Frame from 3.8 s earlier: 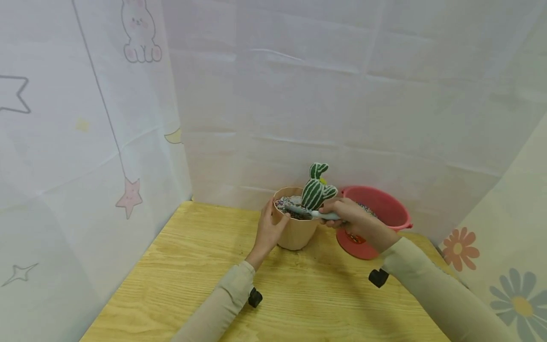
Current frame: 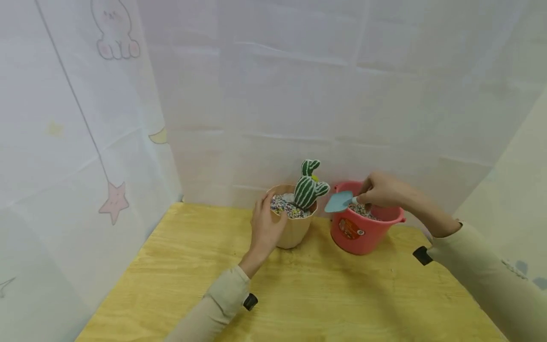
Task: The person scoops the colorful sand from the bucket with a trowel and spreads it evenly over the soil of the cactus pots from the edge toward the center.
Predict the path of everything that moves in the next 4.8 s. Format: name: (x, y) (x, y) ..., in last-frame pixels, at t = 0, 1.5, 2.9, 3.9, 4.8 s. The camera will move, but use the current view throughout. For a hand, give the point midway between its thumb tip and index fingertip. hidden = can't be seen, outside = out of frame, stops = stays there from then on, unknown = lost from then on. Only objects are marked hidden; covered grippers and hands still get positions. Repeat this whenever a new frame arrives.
light blue trowel with white handle: (351, 199) (381, 204) (377, 205) (371, 206) (364, 207)
left hand: (275, 202) (336, 197) stops
right hand: (349, 202) (383, 206) (379, 208) (366, 213) (360, 209)

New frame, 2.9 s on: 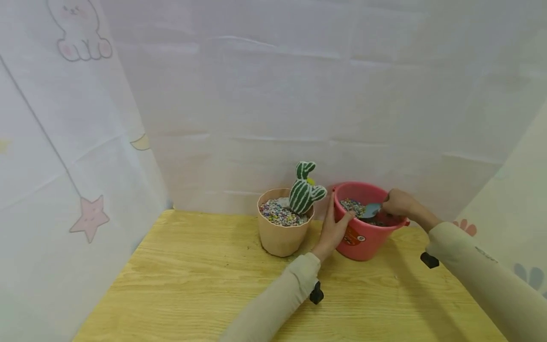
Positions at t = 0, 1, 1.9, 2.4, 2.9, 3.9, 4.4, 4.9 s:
light blue trowel with white handle: (379, 208) (372, 209) (365, 210) (362, 213) (368, 210) (373, 207) stops
left hand: (335, 201) (335, 201) (334, 201) (335, 201) (335, 201) (337, 205) (339, 216) (333, 223)
right hand: (381, 211) (367, 217) (361, 213) (360, 215) (367, 211) (375, 208) stops

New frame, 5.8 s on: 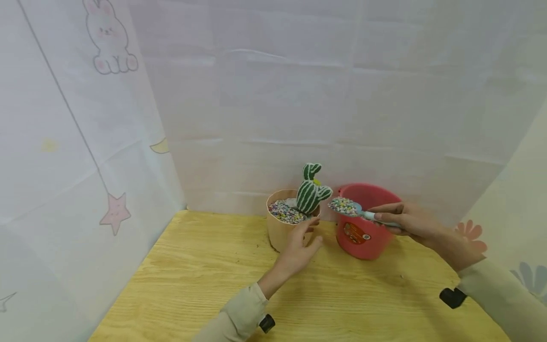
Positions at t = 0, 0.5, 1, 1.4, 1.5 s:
light blue trowel with white handle: (363, 214) (353, 215) (352, 214) stops
left hand: (314, 227) (274, 207) (265, 205) stops
right hand: (366, 215) (355, 216) stops

